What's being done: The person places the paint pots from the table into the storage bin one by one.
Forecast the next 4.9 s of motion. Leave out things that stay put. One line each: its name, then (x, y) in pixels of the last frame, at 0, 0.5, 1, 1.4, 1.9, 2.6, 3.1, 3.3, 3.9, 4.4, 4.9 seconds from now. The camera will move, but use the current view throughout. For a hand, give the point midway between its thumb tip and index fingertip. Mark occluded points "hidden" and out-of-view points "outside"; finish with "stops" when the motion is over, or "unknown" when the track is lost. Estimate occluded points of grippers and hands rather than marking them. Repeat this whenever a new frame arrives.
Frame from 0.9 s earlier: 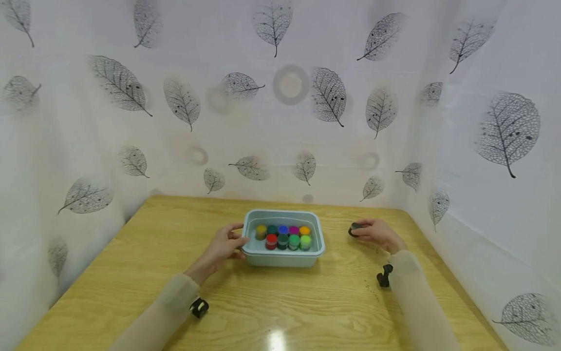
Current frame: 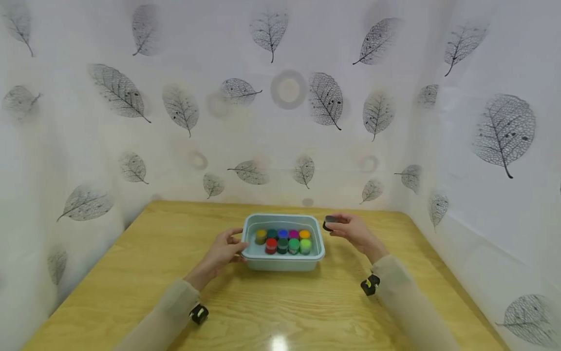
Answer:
black paint pot: (330, 223) (317, 226) (300, 227) (282, 231) (268, 230) (257, 225) (259, 238) (259, 240) (259, 243) stops
right hand: (327, 222) (314, 225) (296, 229) (280, 232) (266, 231) (256, 225) (257, 238) (256, 241) (257, 244) (257, 241) (256, 220)

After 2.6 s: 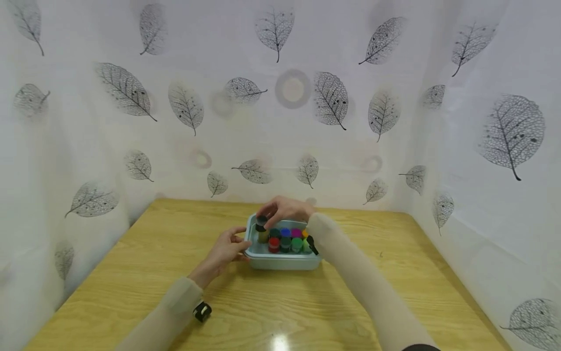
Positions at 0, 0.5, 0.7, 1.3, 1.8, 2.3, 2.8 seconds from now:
black paint pot: (261, 224) (263, 237) (262, 239) (262, 242) stops
right hand: (259, 224) (260, 237) (260, 240) (260, 243) (261, 240) (260, 219) (279, 216)

